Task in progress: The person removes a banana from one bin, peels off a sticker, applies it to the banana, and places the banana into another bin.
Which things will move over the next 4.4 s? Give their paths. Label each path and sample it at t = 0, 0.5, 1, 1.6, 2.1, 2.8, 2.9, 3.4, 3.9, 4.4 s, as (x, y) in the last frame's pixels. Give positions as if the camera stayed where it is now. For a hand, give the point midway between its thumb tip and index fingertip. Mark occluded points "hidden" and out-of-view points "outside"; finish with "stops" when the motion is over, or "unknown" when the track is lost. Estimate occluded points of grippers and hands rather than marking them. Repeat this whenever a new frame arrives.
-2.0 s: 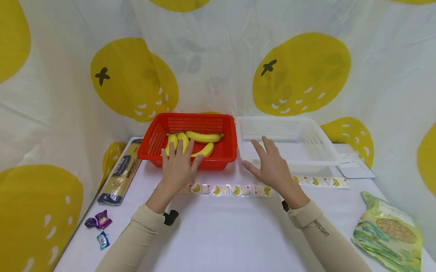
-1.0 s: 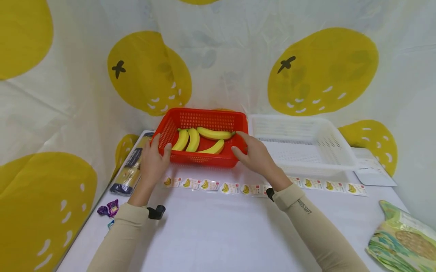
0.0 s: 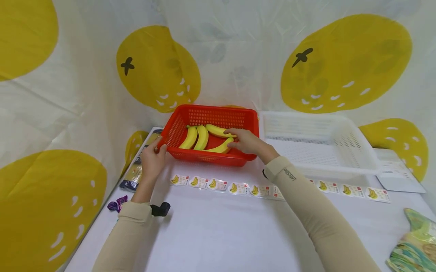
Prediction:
yellow banana with green tips: (221, 148) (218, 148) (213, 148) (210, 149) (210, 147) (210, 143) (210, 141) (209, 135) (217, 137) (225, 154)
right hand: (229, 140) (224, 144) (218, 147) (218, 151) (217, 149) (217, 142) (217, 141) (218, 135) (227, 137) (235, 155)

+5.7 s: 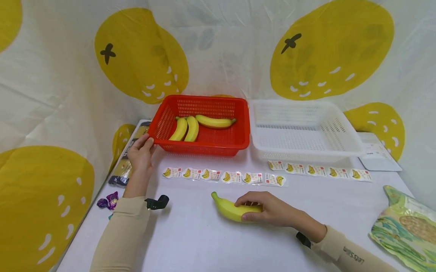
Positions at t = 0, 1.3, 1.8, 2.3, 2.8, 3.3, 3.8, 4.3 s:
left hand: (153, 135) (152, 141) (163, 164) (167, 174) (168, 175) (166, 174) (167, 173) (170, 170)
right hand: (243, 214) (241, 219) (241, 218) (242, 219) (241, 218) (241, 217) (242, 207) (221, 182)

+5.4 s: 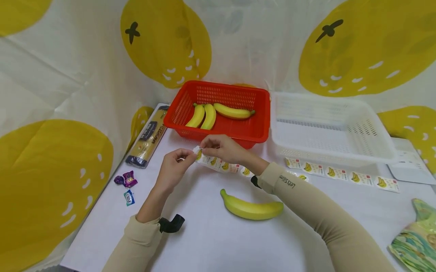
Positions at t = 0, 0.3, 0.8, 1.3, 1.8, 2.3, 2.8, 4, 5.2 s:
banana label sticker: (201, 155) (201, 156) (201, 159) (197, 159) (197, 157) (206, 152) (250, 169) (264, 180) (260, 184)
left hand: (199, 155) (192, 150) (197, 147) (197, 149) (196, 149) (192, 149) (188, 145) (236, 158) (256, 181)
right hand: (205, 151) (205, 152) (206, 155) (203, 155) (204, 153) (216, 149) (260, 164) (273, 175) (275, 194)

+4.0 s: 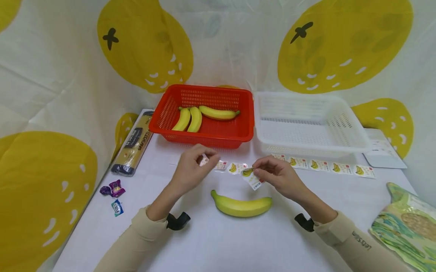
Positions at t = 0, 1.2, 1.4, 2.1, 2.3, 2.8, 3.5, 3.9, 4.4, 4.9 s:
banana label sticker: (251, 178) (248, 181) (247, 185) (244, 201) (244, 201) (245, 203) stops
left hand: (223, 158) (243, 179) (241, 185) (235, 204) (235, 203) (240, 207) (237, 204) (240, 206) (239, 209) (240, 210)
right hand: (259, 172) (262, 190) (262, 192) (260, 205) (259, 205) (255, 210) (257, 214) (258, 215) (258, 213) (263, 201)

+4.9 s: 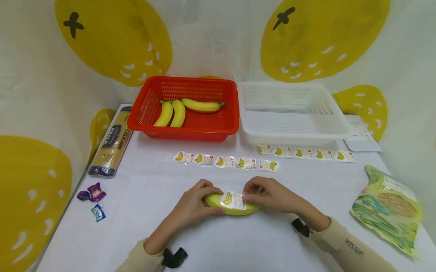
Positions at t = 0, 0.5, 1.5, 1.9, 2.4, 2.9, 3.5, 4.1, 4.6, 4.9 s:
yellow banana with green tips: (234, 206) (236, 210) (238, 203) (268, 144) (303, 113) (309, 131) (307, 132) (307, 132) (300, 128) (300, 128)
banana label sticker: (233, 200) (235, 206) (237, 198) (263, 141) (301, 109) (306, 128) (303, 131) stops
left hand: (229, 205) (229, 209) (232, 202) (257, 148) (298, 114) (303, 130) (300, 133) (299, 133) (283, 110) unknown

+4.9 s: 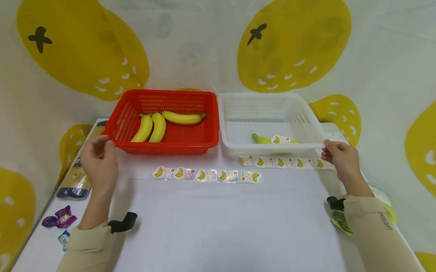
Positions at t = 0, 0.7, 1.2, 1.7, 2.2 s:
right hand: (329, 142) (329, 141) (330, 141) (315, 113) (212, 81)

